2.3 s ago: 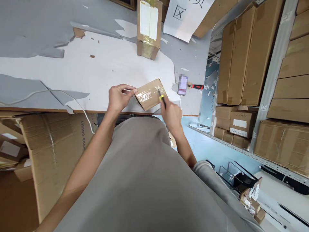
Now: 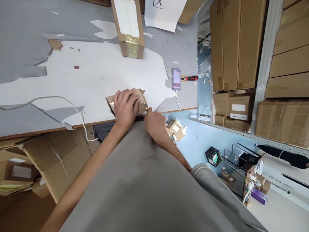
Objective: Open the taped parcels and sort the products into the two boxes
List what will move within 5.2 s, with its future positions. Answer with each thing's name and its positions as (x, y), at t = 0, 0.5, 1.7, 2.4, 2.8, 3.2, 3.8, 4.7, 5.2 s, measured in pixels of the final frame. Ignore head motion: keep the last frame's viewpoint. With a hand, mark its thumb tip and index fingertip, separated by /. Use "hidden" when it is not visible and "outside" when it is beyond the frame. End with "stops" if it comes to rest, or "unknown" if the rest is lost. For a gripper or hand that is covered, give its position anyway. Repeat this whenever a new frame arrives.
small taped cardboard parcel: (127, 102) (127, 103) (128, 103) (129, 103) (128, 103) (129, 103) (129, 103) (129, 105) (121, 110)
yellow and black utility knife: (147, 109) (147, 107) (151, 108) (151, 106) (148, 102) (147, 101) (147, 101) (148, 104) (153, 101)
left hand: (141, 100)/(142, 96) (140, 99)/(141, 97) (141, 100)/(141, 97) (141, 100)/(140, 96) (141, 99)/(140, 96) (141, 99)/(140, 96) (141, 99)/(140, 95) (142, 102)/(141, 98) (115, 113)/(115, 107)
right hand: (150, 115)/(149, 113) (149, 113)/(150, 107) (149, 109)/(149, 102) (150, 107)/(148, 100) (149, 105)/(147, 99) (148, 104)/(147, 101) (149, 105)/(147, 103) (150, 107)/(149, 108) (149, 97)/(147, 99)

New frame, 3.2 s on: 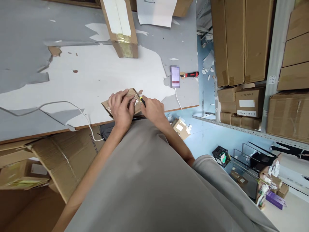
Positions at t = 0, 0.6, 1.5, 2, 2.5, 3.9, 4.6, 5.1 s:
small taped cardboard parcel: (123, 104) (123, 103) (123, 106) (115, 110) (120, 106) (133, 101) (137, 103) (139, 103)
yellow and black utility knife: (142, 101) (142, 101) (143, 104) (149, 100) (147, 99) (123, 106) (152, 102) (160, 100)
left hand: (135, 99)/(135, 96) (135, 99)/(135, 95) (137, 102)/(136, 98) (109, 114)/(109, 108) (108, 119)/(98, 109) (120, 108)/(118, 104) (123, 107)/(121, 103) (124, 107)/(122, 102)
right hand: (143, 104)/(142, 101) (143, 105)/(142, 102) (146, 107)/(145, 108) (145, 96)/(143, 98) (143, 94)/(143, 98) (127, 106)/(123, 105) (157, 102)/(153, 102) (167, 102)/(159, 100)

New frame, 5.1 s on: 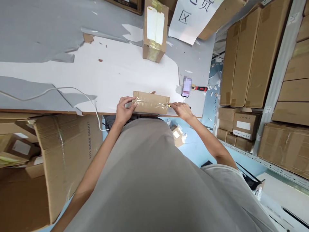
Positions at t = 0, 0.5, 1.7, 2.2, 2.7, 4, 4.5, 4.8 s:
small taped cardboard parcel: (151, 103) (135, 101) (137, 98) (152, 94) (152, 94) (152, 95) (150, 94) (141, 95)
yellow and black utility knife: (170, 105) (159, 103) (162, 96) (163, 93) (159, 94) (143, 106) (169, 97) (161, 98)
left hand: (138, 103)/(136, 98) (119, 101)/(116, 96) (118, 98)/(114, 94) (134, 88)/(135, 89) (143, 88)/(138, 86) (140, 89)/(138, 87) (137, 88)/(133, 87) (124, 87)/(124, 86)
right hand: (177, 108)/(169, 104) (165, 107)/(159, 104) (161, 96)/(157, 96) (165, 96)/(161, 89) (160, 97)/(158, 91) (148, 112)/(145, 112) (168, 97)/(166, 98) (159, 99)/(158, 100)

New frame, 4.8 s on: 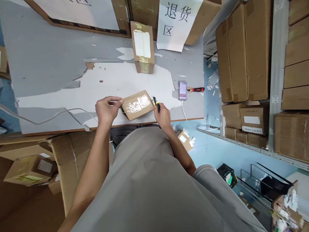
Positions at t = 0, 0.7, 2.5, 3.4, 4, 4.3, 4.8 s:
small taped cardboard parcel: (138, 105) (136, 104) (123, 112) (142, 108) stops
yellow and black utility knife: (157, 105) (155, 102) (149, 111) (170, 103) (166, 103) stops
left hand: (122, 101)/(121, 99) (147, 104)/(148, 104) (120, 116)/(120, 112) (127, 110)/(124, 111) (127, 109)/(126, 113) (129, 109)/(126, 116) (128, 106)/(127, 115)
right hand: (155, 106)/(154, 107) (154, 105)/(152, 103) (146, 103)/(147, 106) (169, 103)/(169, 102) (158, 104)/(159, 106) (157, 107)/(159, 100) (153, 106)/(158, 99)

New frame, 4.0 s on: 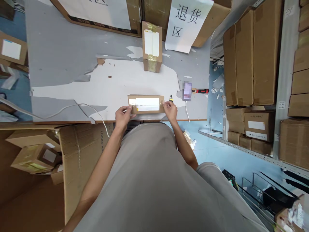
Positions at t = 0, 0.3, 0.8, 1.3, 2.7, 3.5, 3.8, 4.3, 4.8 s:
right hand: (163, 101)/(163, 104) (161, 105)/(164, 98) (158, 103)/(162, 97) (158, 102)/(162, 97) (158, 90)/(158, 94) (159, 110)/(161, 94) (152, 109)/(157, 94) (155, 107)/(156, 95) (159, 107)/(156, 98)

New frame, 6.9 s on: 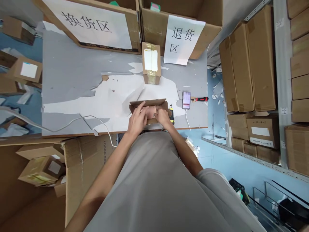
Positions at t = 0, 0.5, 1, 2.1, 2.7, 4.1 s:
small taped cardboard parcel: (149, 112) (150, 116) (149, 115) (149, 123) stops
peach-pink book: (151, 112) (151, 113) (149, 112) (144, 81) (146, 89) (143, 90)
left hand: (145, 116)/(150, 106) (145, 116)/(149, 107) (143, 114)/(148, 106) (134, 89)/(134, 89) (117, 88)/(115, 71) (131, 92)/(136, 92)
right hand: (155, 114)/(154, 113) (147, 105)/(149, 104) (152, 113)/(151, 114) (157, 88)/(154, 86) (159, 95)/(159, 96) (151, 89)/(146, 87)

